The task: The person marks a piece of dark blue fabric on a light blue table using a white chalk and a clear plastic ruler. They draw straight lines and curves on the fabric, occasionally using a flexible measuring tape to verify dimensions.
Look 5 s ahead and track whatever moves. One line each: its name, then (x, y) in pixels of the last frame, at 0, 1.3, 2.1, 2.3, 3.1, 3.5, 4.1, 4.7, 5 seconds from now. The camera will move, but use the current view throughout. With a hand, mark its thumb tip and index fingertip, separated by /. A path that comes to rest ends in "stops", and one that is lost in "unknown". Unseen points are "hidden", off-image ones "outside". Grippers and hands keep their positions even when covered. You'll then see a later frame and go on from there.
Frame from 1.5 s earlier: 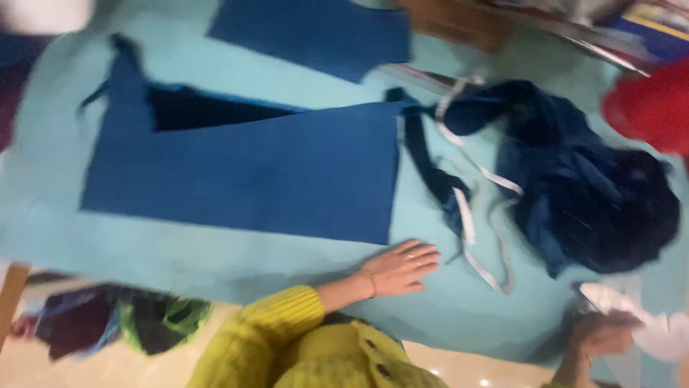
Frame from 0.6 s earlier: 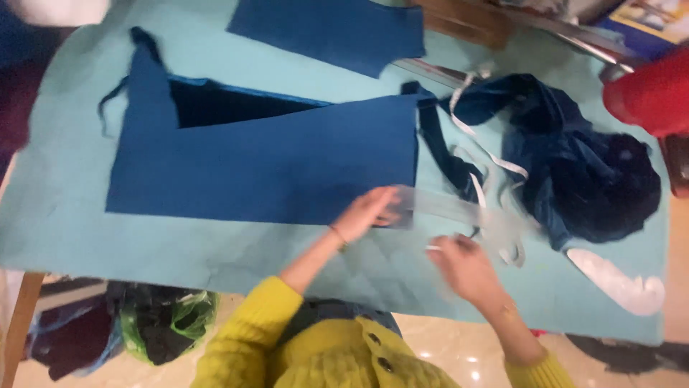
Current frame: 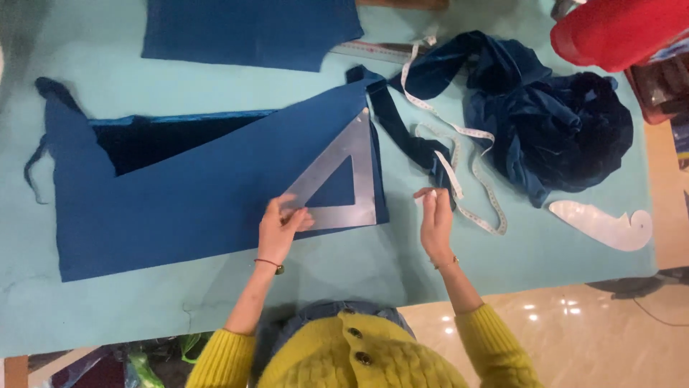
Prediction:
white tailor's chalk: (433, 193) (402, 212) (401, 202) (406, 197) (403, 202) (406, 204) (403, 204) (366, 222) (366, 221)
left hand: (303, 210)/(297, 198) (320, 238)/(290, 198) (317, 235)/(289, 198) (315, 236)/(288, 199) (316, 236)/(290, 200) (300, 216)/(277, 187) (343, 197)/(344, 177) (248, 235)/(236, 204) (250, 249)/(236, 218)
right hand: (432, 194)/(420, 198) (405, 209)/(400, 212) (401, 202)/(401, 203) (408, 195)/(408, 199) (408, 200)/(405, 204) (411, 201)/(408, 207) (407, 202)/(404, 205) (367, 219)/(368, 222) (368, 217)/(368, 220)

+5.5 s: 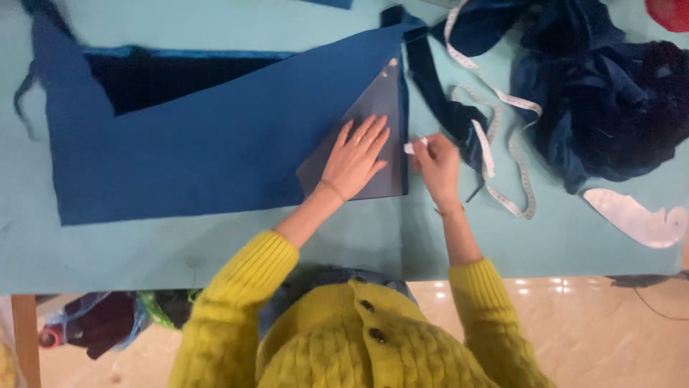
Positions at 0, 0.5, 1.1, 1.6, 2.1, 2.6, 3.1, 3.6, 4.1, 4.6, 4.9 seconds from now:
clear plastic set square: (366, 145) (366, 145) (366, 145) (364, 150) (453, 191) (610, 123) (581, 138) stops
white tailor's chalk: (412, 147) (405, 96) (439, 225) (487, 180) (471, 178) (629, 105) outside (373, 12) (366, 16) (356, 17) outside
long clear ruler with red edge: hidden hidden hidden hidden outside outside outside (336, 8) (331, 10) (320, 12) outside
white measuring tape: (504, 110) (504, 110) (504, 110) (515, 119) (470, 106) stops
left hand: (383, 163)/(387, 131) (386, 158)/(389, 124) (389, 151)/(386, 118) (355, 132)/(327, 116) (432, 174)/(427, 165) (425, 206)/(425, 165) (422, 209)/(424, 169) (424, 205)/(425, 167) (427, 203)/(428, 166) (426, 201)/(425, 165) (350, 185)/(314, 150)
right hand: (419, 142)/(418, 148) (402, 101)/(408, 102) (441, 222)/(441, 228) (493, 177)/(491, 180) (476, 172)/(472, 180) (633, 97)/(638, 106) outside (368, 8)/(377, 14) (358, 14)/(366, 15) (346, 12)/(355, 15) outside

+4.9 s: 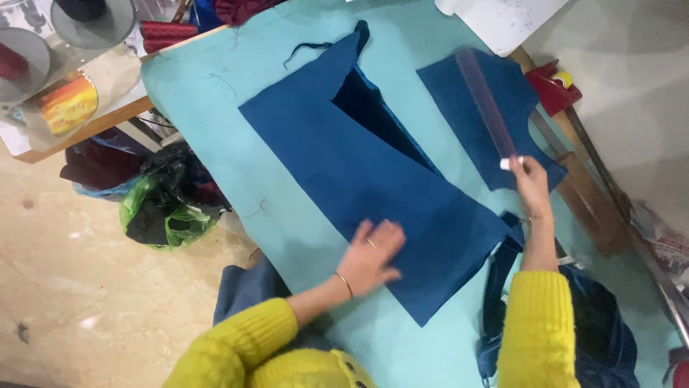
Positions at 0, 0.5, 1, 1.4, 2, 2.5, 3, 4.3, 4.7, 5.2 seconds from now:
white tailor's chalk: (507, 164) (404, 144) (433, 95) (352, 262) (347, 274) (385, 278) (386, 266) (324, 213) (259, 133) (248, 114)
long clear ruler with red edge: (508, 149) (450, 160) (413, 119) (340, 169) (335, 185) (337, 184) (327, 188) (322, 186) (314, 167) (314, 169)
left hand: (402, 279)/(404, 235) (360, 233)/(360, 198) (357, 170)/(373, 167) (325, 161)/(308, 153) (325, 177)/(321, 160) (331, 184)/(331, 174) (351, 252)/(373, 246) (308, 195)/(318, 187) (226, 105)/(246, 94) (227, 106)/(245, 101)
right hand: (508, 155)/(506, 162) (406, 137)/(413, 145) (441, 98)/(430, 112) (361, 259)/(350, 265) (353, 276)/(340, 269) (388, 280)/(385, 281) (390, 268)/(388, 269) (328, 216)/(330, 211) (258, 133)/(261, 129) (249, 109)/(252, 113)

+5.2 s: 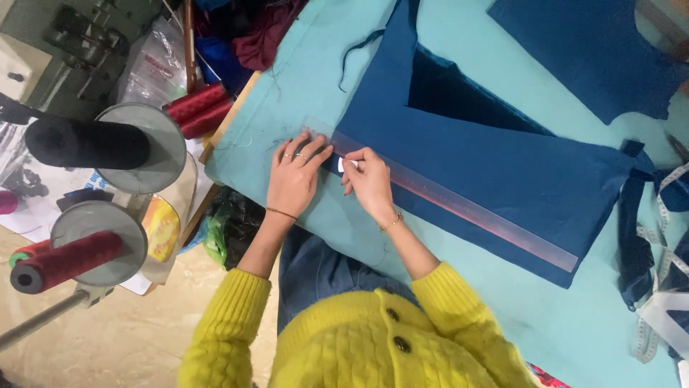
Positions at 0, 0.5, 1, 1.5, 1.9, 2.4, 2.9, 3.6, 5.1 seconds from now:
white tailor's chalk: (344, 165) (342, 163) (339, 221) (427, 237) (424, 232) (447, 222) (487, 206) (555, 192) (374, 101)
long clear ruler with red edge: (436, 194) (435, 192) (435, 192) (453, 197) (440, 195) (482, 145) (481, 136) (478, 135) (472, 139)
left hand: (314, 162)/(331, 149) (314, 162)/(329, 150) (317, 161)/(333, 147) (345, 145)/(349, 137) (416, 193)/(415, 171) (456, 135)/(447, 124) (458, 124)/(450, 111) (462, 122)/(450, 112) (341, 99)/(362, 88)
right hand: (346, 161)/(345, 160) (344, 159)/(342, 157) (344, 218)/(337, 213) (431, 237)/(424, 240) (428, 231)/(425, 234) (451, 222)/(444, 223) (490, 208)/(487, 206) (554, 193)/(554, 193) (378, 97)/(375, 95)

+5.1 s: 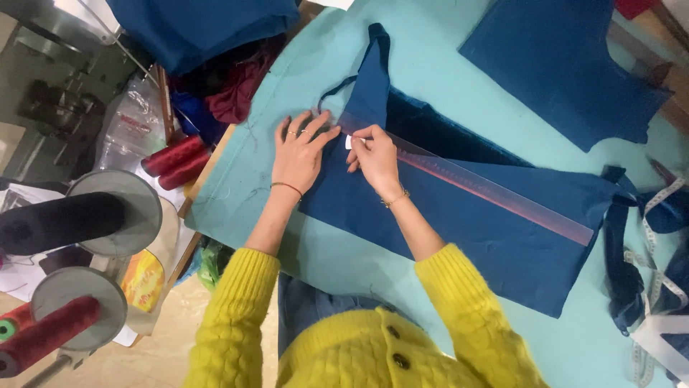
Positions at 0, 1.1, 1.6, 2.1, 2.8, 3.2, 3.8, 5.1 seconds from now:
white tailor's chalk: (351, 142) (376, 289) (430, 315) (446, 333) (497, 358) (544, 373) (475, 363) (511, 282)
long clear ruler with red edge: (452, 175) (454, 175) (454, 175) (461, 176) (501, 180) (568, 221) (515, 265) (499, 282)
left hand: (319, 141)/(338, 130) (317, 138)/(338, 127) (328, 142)/(340, 136) (453, 191)/(455, 171) (515, 181)/(503, 180) (558, 225)/(551, 224) (508, 266)/(520, 242) (504, 270)/(525, 233)
right hand: (355, 139)/(353, 136) (378, 282)/(374, 284) (436, 312)/(432, 315) (452, 331)/(446, 332) (506, 362)/(493, 360) (551, 376)/(539, 376) (484, 367)/(468, 369) (520, 276)/(516, 277)

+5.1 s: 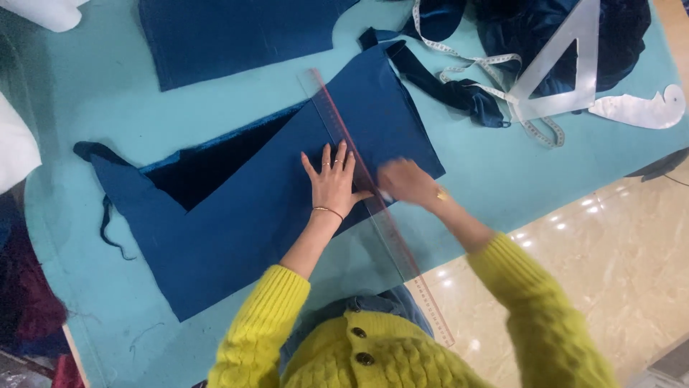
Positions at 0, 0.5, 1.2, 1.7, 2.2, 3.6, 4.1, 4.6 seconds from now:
white tailor's chalk: (384, 195) (450, 211) (542, 233) (547, 211) (512, 175) (364, 130) (421, 156) (464, 178)
long clear ruler with red edge: (377, 205) (369, 200) (443, 189) (470, 193) (458, 186) stops
left hand: (369, 194)/(352, 156) (374, 195)/(351, 154) (388, 177)/(376, 153) (393, 178)/(379, 156) (402, 176)/(371, 152) (408, 171)/(369, 145) (407, 174)/(384, 153) (411, 172)/(382, 150)
right hand: (384, 185)/(384, 188) (423, 288)/(418, 296) (548, 229)/(544, 241) (556, 210)/(552, 217) (513, 174)/(514, 177) (363, 132)/(362, 134) (425, 151)/(427, 155) (462, 170)/(462, 174)

